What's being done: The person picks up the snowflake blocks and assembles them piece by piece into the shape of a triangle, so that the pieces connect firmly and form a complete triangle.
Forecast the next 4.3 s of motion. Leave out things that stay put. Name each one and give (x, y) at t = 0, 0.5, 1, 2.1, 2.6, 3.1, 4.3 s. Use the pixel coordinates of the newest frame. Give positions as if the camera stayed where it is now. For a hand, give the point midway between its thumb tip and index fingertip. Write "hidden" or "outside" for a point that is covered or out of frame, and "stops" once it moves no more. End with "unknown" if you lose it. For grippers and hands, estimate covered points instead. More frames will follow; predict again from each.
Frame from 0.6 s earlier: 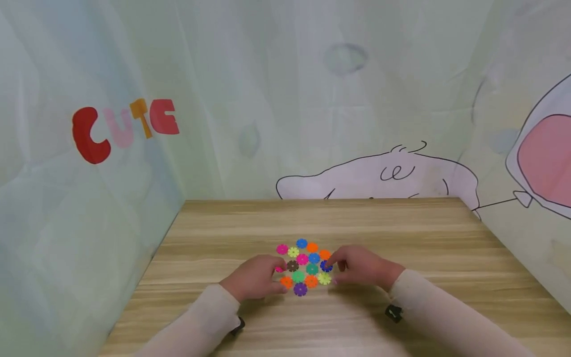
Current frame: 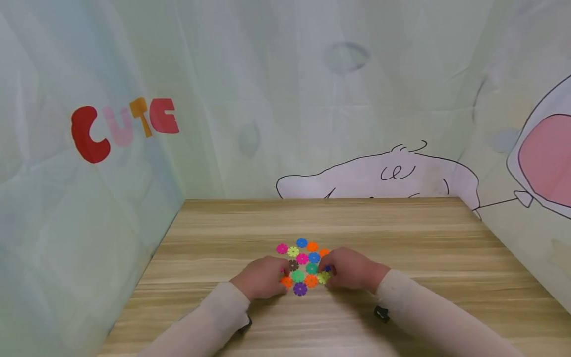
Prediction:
orange snowflake block: (286, 282) (287, 281) (285, 282) (288, 248) (296, 253) (297, 250) (297, 257)
yellow snowflake block: (323, 278) (326, 278) (327, 278) (311, 250) (312, 247) (313, 249) (312, 256)
left hand: (277, 282) (276, 282) (274, 281) (278, 248) (284, 251) (286, 248) (285, 257)
right hand: (311, 278) (315, 279) (314, 279) (299, 251) (300, 247) (301, 249) (299, 256)

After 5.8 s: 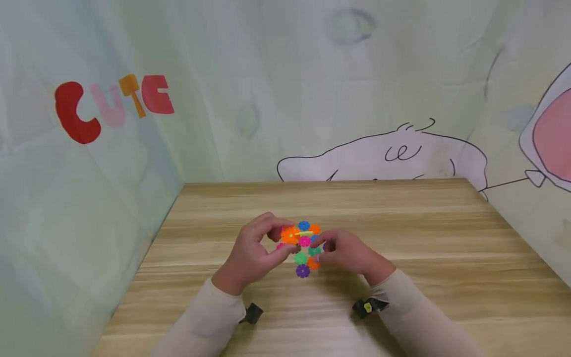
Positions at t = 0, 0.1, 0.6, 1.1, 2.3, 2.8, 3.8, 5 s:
orange snowflake block: (290, 235) (291, 235) (291, 236) (288, 231) (286, 228) (290, 232) (281, 240) (278, 239)
yellow snowflake block: (303, 234) (304, 234) (304, 234) (302, 228) (300, 226) (303, 230) (296, 236) (290, 235)
orange snowflake block: (313, 264) (313, 264) (315, 264) (322, 269) (320, 226) (317, 228) (308, 234) (302, 235)
right hand: (302, 252) (301, 257) (303, 270) (311, 268) (306, 223) (304, 225) (297, 228) (298, 275)

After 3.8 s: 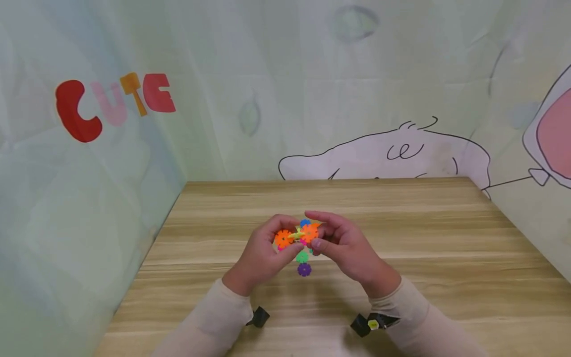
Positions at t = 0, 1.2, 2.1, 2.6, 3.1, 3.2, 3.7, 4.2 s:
purple snowflake block: (304, 269) (306, 269) (317, 275) (323, 225) (317, 231) stops
right hand: (298, 227) (299, 274) (308, 272) (310, 225) (304, 231) stops

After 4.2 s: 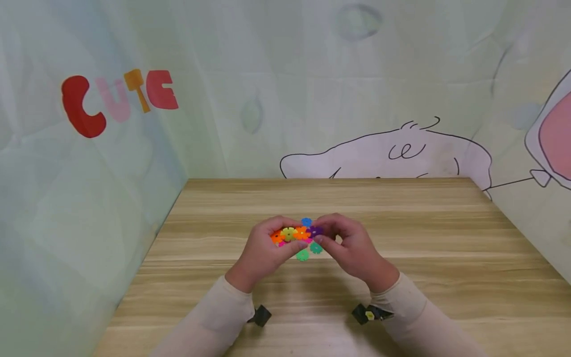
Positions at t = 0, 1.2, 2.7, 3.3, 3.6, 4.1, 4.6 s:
orange snowflake block: (277, 237) (274, 238) (270, 235) (271, 236) (272, 237) (266, 227) (268, 207)
yellow snowflake block: (289, 234) (285, 232) (281, 230) (282, 231) (283, 233) (277, 226) (276, 214)
orange snowflake block: (302, 234) (298, 233) (294, 229) (295, 231) (296, 233) (292, 228) (287, 224)
purple snowflake block: (315, 232) (312, 232) (308, 229) (309, 230) (309, 230) (304, 230) (292, 235)
dark blue snowflake block: hidden (336, 253) (324, 225) (322, 229) (321, 231) (315, 233) (299, 245)
left hand: (295, 232) (292, 233) (288, 230) (289, 233) (290, 234) (275, 214) (264, 208)
right hand: (303, 230) (324, 253) (310, 224) (307, 227) (306, 228) (301, 233) (291, 241)

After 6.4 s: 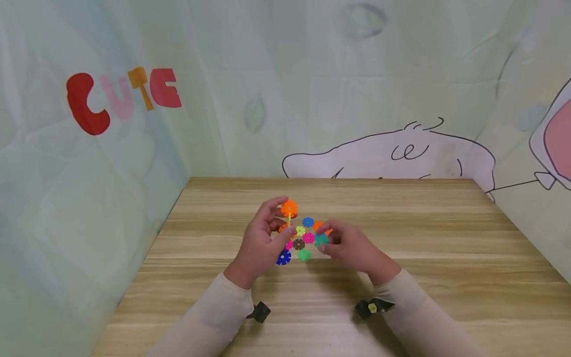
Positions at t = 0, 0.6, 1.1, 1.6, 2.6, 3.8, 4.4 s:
orange snowflake block: (289, 209) (304, 221) (307, 225) (307, 227) (302, 218) stops
yellow snowflake block: (289, 220) (301, 232) (302, 236) (303, 238) (301, 230) (303, 235) (304, 234)
orange snowflake block: (285, 231) (295, 241) (297, 243) (298, 245) (294, 238) (304, 247) (305, 245)
dark blue snowflake block: (284, 257) (289, 266) (290, 267) (292, 270) (289, 262) (298, 268) (299, 266)
teal snowflake block: (321, 240) (320, 227) (321, 231) (321, 233) (316, 222) stops
left hand: (283, 212) (295, 227) (298, 231) (298, 232) (295, 225) (296, 228) (297, 229)
right hand: (308, 241) (307, 225) (307, 229) (304, 231) (304, 222) stops

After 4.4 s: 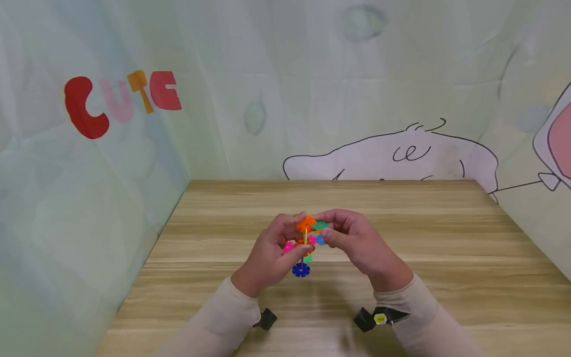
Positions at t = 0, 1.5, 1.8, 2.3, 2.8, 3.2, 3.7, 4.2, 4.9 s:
orange snowflake block: (306, 224) (289, 213) (288, 214) (291, 214) (293, 216) (287, 224) (287, 232) stops
yellow snowflake block: (305, 237) (290, 225) (288, 225) (291, 225) (293, 227) hidden hidden hidden hidden
orange snowflake block: (306, 249) (284, 237) (282, 237) (286, 236) (288, 238) (293, 251) (293, 261) (295, 260) hidden
dark blue snowflake block: (301, 270) (287, 265) (286, 265) (291, 264) (290, 268) (288, 274) stops
teal snowflake block: (320, 226) (305, 215) (303, 215) (306, 215) (307, 218) (301, 225) (300, 231) stops
light green snowflake block: (308, 259) (316, 269) (319, 268) (321, 219) (322, 216) (315, 224) (312, 229) stops
left hand: (299, 232) (283, 218) (282, 217) (283, 218) (285, 220) (284, 221) (289, 224) stops
right hand: (305, 226) (306, 268) (310, 267) (309, 217) (310, 213) (304, 220) (301, 227) (300, 227) (302, 220)

